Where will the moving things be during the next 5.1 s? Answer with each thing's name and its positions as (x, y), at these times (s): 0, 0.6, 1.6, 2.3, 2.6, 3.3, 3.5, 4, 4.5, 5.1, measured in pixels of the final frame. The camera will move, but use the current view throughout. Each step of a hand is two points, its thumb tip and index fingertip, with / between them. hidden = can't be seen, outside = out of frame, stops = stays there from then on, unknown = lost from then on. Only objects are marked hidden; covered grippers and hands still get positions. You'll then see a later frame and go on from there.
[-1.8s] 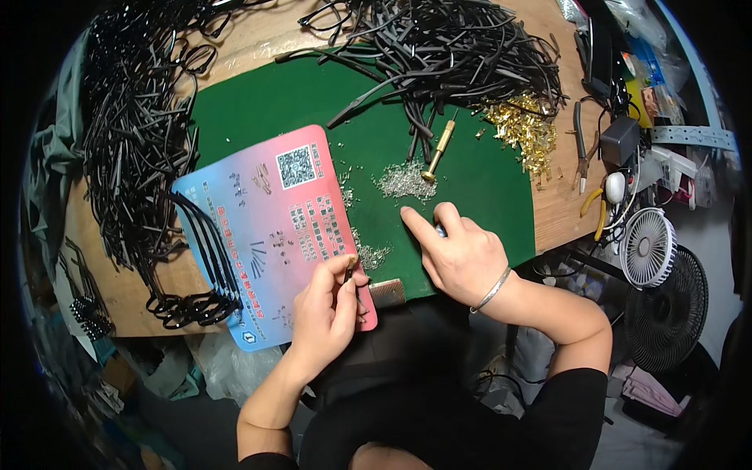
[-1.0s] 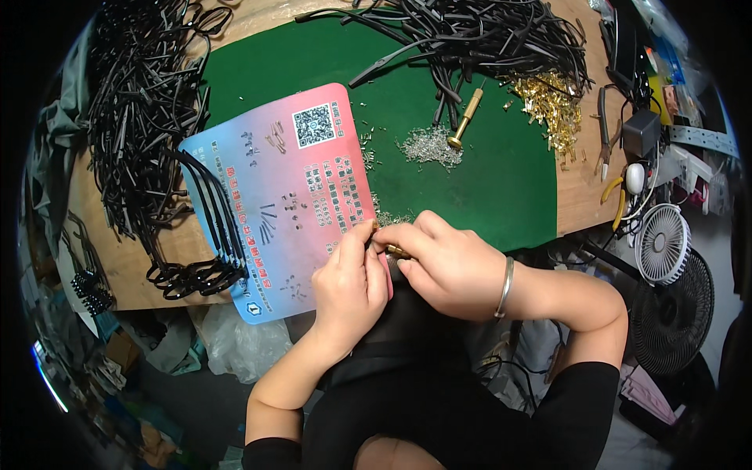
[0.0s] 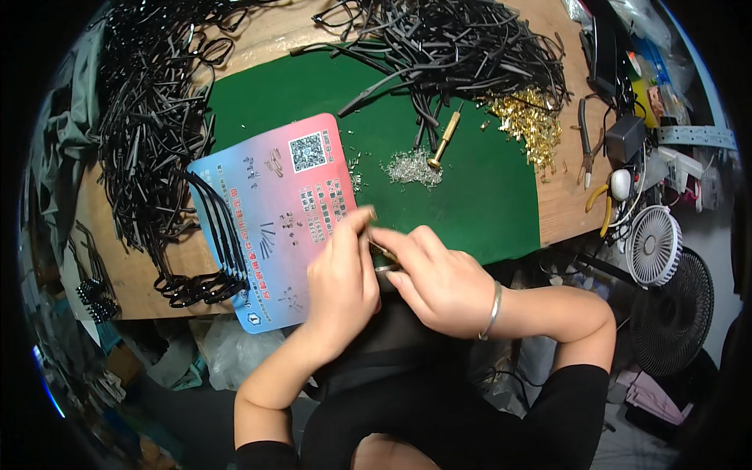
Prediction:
small screwdriver with brass tip and blue-grey grip: (387, 254) (446, 224) (469, 210) (431, 250) (432, 245) (423, 216) (421, 221) (454, 209) (449, 211) (383, 260)
black eyeglass temple arm: (365, 229) (336, 102) (341, 303) (367, 297) (364, 295) (334, 272) (338, 268) (347, 269) (327, 270) (344, 267)
black eyeglass temple arm: (370, 92) (373, 88) (353, 326) (391, 280) (389, 278) (345, 257) (351, 250) (357, 250) (345, 258) (352, 249)
left hand: (362, 237)/(365, 213) (355, 121)/(339, 106) (362, 294)/(373, 273) (390, 287)/(402, 267) (388, 284)/(401, 266) (344, 267)/(352, 244) (350, 262)/(356, 236) (352, 262)/(360, 236) (346, 263)/(354, 241) (350, 263)/(353, 233)
right hand: (396, 277)/(388, 242) (443, 238)/(436, 217) (437, 232)/(436, 219) (392, 254)/(399, 245) (393, 258)/(398, 252) (414, 247)/(418, 200) (414, 252)/(421, 197) (438, 226)/(425, 193) (439, 229)/(419, 196) (387, 270)/(371, 252)

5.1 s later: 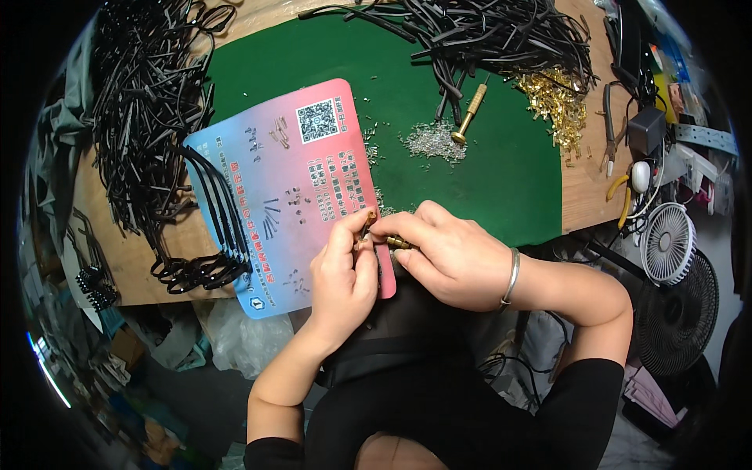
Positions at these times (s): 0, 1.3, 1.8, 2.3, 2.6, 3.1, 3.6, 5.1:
small screwdriver with brass tip and blue-grey grip: (399, 242) (388, 232) (392, 240) (430, 209) (454, 172) outside outside (421, 237)
black eyeglass temple arm: (356, 249) (358, 242) (360, 239) (367, 244) (371, 248) (361, 258) (353, 267) (299, 196)
black eyeglass temple arm: (365, 229) (368, 222) (369, 224) (357, 275) (349, 310) (350, 305) (299, 245) (281, 254)
left hand: (363, 244)/(366, 212) (361, 240)/(369, 204) (361, 235)/(368, 203) (340, 230)/(358, 215) (329, 262)/(348, 207) (363, 237)/(364, 231) (351, 227)/(345, 216) (337, 216)/(337, 207)
right hand: (404, 253)/(387, 234) (394, 241)/(384, 226) (399, 251)/(388, 218) (429, 228)/(422, 192) (439, 179)/(442, 169) (457, 11)/(460, 8) outside (429, 248)/(407, 214)

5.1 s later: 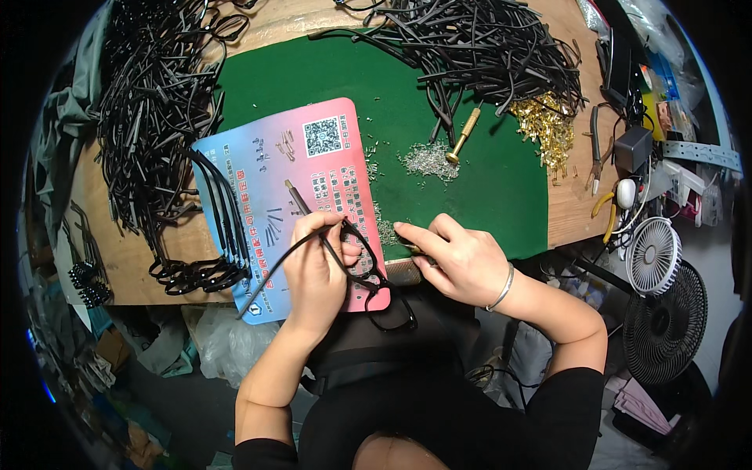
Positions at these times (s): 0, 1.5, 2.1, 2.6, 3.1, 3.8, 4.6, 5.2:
small screwdriver with brass tip and blue-grey grip: (416, 249) (440, 237) (418, 235) (400, 234) (419, 232) (452, 227) (450, 232) (446, 247)
black eyeglass temple arm: (302, 206) (328, 209) (330, 205) (330, 202) (301, 161) (228, 235) (344, 321) (322, 352)
black eyeglass temple arm: (282, 260) (302, 270) (283, 244) (293, 233) (301, 202) (282, 176) (258, 141) (260, 145)
black eyeglass frame front: (375, 280) (355, 301) (350, 306) (356, 301) (348, 254) (346, 236) (341, 220) (335, 219)
left hand: (338, 227)/(338, 218) (348, 240)/(353, 232) (350, 237)/(351, 230) (352, 233)/(352, 227) (333, 191)/(330, 182) (280, 212)/(285, 211) (358, 295)/(357, 288) (353, 289)/(355, 286)
right hand: (423, 260)/(403, 227) (430, 259)/(402, 232) (394, 264)/(366, 241) (397, 252)/(375, 230) (425, 253)/(412, 218) (440, 243)/(422, 218) (440, 253)/(415, 229) (432, 266)/(411, 243)

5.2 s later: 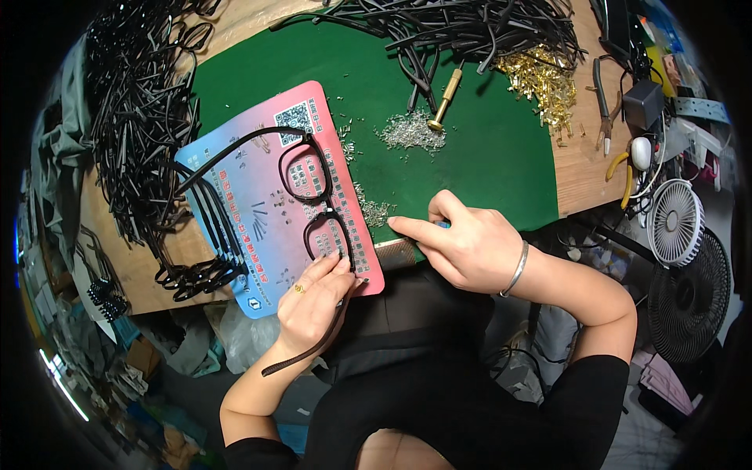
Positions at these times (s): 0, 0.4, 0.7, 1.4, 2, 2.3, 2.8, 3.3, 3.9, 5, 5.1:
small screwdriver with brass tip and blue-grey grip: (442, 224) hidden hidden hidden hidden hidden hidden (353, 243) (388, 246) (392, 259) (391, 260)
black eyeglass temple arm: (320, 343) (331, 345) (344, 311) (302, 331) (301, 355) (288, 328) (281, 317) (312, 332) (310, 344) (321, 350) (320, 350)
black eyeglass temple arm: (235, 145) (239, 164) (239, 157) (224, 156) (211, 177) (213, 187) (236, 163) (221, 166) (215, 151) stops
black eyeglass frame front: (323, 207) (326, 210) (323, 210) (317, 212) (310, 219) (313, 222) (312, 219) (319, 213) (324, 206) stops
right hand: (429, 247)/(402, 223) (432, 246)/(403, 222) (432, 246)/(404, 221) (434, 245)/(402, 223) (432, 247)/(404, 224) (437, 247)/(399, 223) (431, 246)/(407, 225) (354, 246)/(318, 234) (402, 273)/(367, 260) (394, 272)/(363, 257) (395, 271)/(362, 257)

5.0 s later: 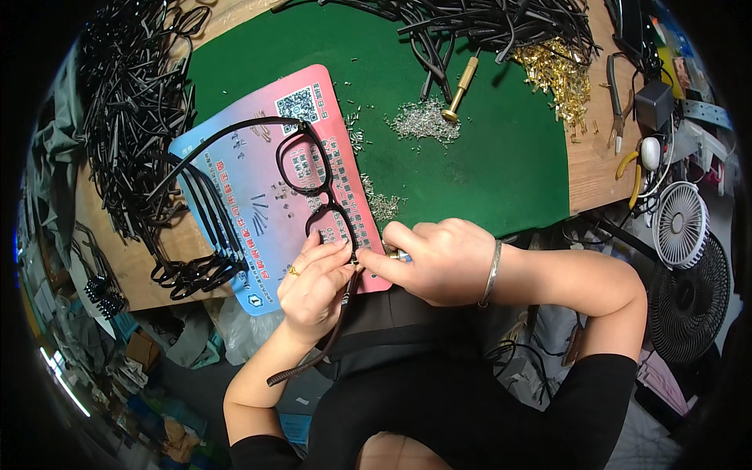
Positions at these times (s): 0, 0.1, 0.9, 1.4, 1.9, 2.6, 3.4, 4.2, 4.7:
small screwdriver with brass tip and blue-grey grip: (399, 255) (399, 256) (431, 211) (432, 204) (427, 201) (542, 100) (475, 215) (429, 233) (477, 173)
black eyeglass frame front: (325, 197) (325, 198) (168, 434) hidden hidden hidden hidden hidden hidden
black eyeglass temple arm: hidden hidden hidden hidden hidden (149, 237) (400, 255) (392, 280) (372, 227)
left hand: (355, 267)/(347, 269) (356, 267)/(347, 270) (163, 419)/(159, 416) (247, 268)/(231, 263) (166, 86)/(167, 67) (81, 212)/(87, 163) (381, 267)/(388, 241) (397, 284)/(411, 259) (363, 238)/(368, 214)
right hand: (402, 268)/(370, 252) (402, 268)/(369, 253) (437, 229)/(420, 197) (433, 218)/(419, 191) (430, 217)/(419, 192) (525, 103)/(537, 102) (454, 234)/(453, 222) (400, 278)/(410, 235) (454, 197)/(446, 157)

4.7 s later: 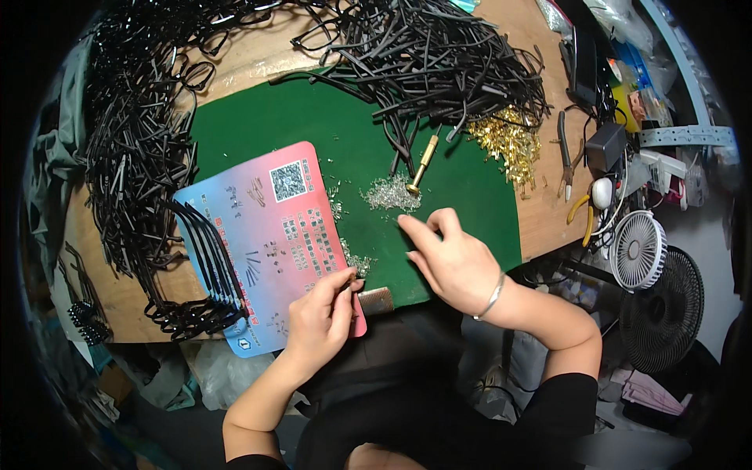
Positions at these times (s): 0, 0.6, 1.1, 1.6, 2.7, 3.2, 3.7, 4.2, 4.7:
small screwdriver with brass tip and blue-grey grip: (437, 235) (429, 238) (396, 265) (361, 294) (383, 292) (397, 255) (401, 257) (448, 119) (417, 293)
black eyeglass temple arm: (349, 282) (337, 303) (342, 285) (344, 284) (342, 285) (299, 209) (256, 123) (308, 316) (352, 329)
black eyeglass temple arm: (308, 75) (308, 75) (308, 75) (308, 75) (308, 75) (308, 75) (300, 93) (316, 294) (371, 319)
left hand: (342, 292)/(346, 271) (339, 306)/(342, 283) (344, 291)/(346, 273) (344, 287)/(342, 266) (343, 288)/(347, 267) (367, 219)/(367, 207) (342, 118)/(352, 105) (329, 305)/(331, 263) (373, 318)/(386, 298)
right hand: (418, 256)/(411, 223) (419, 255)/(402, 222) (397, 285)/(379, 262) (378, 306)/(360, 286) (392, 302)/(378, 279) (402, 273)/(395, 247) (399, 269)/(393, 250) (461, 131)/(460, 124) (394, 306)/(391, 296)

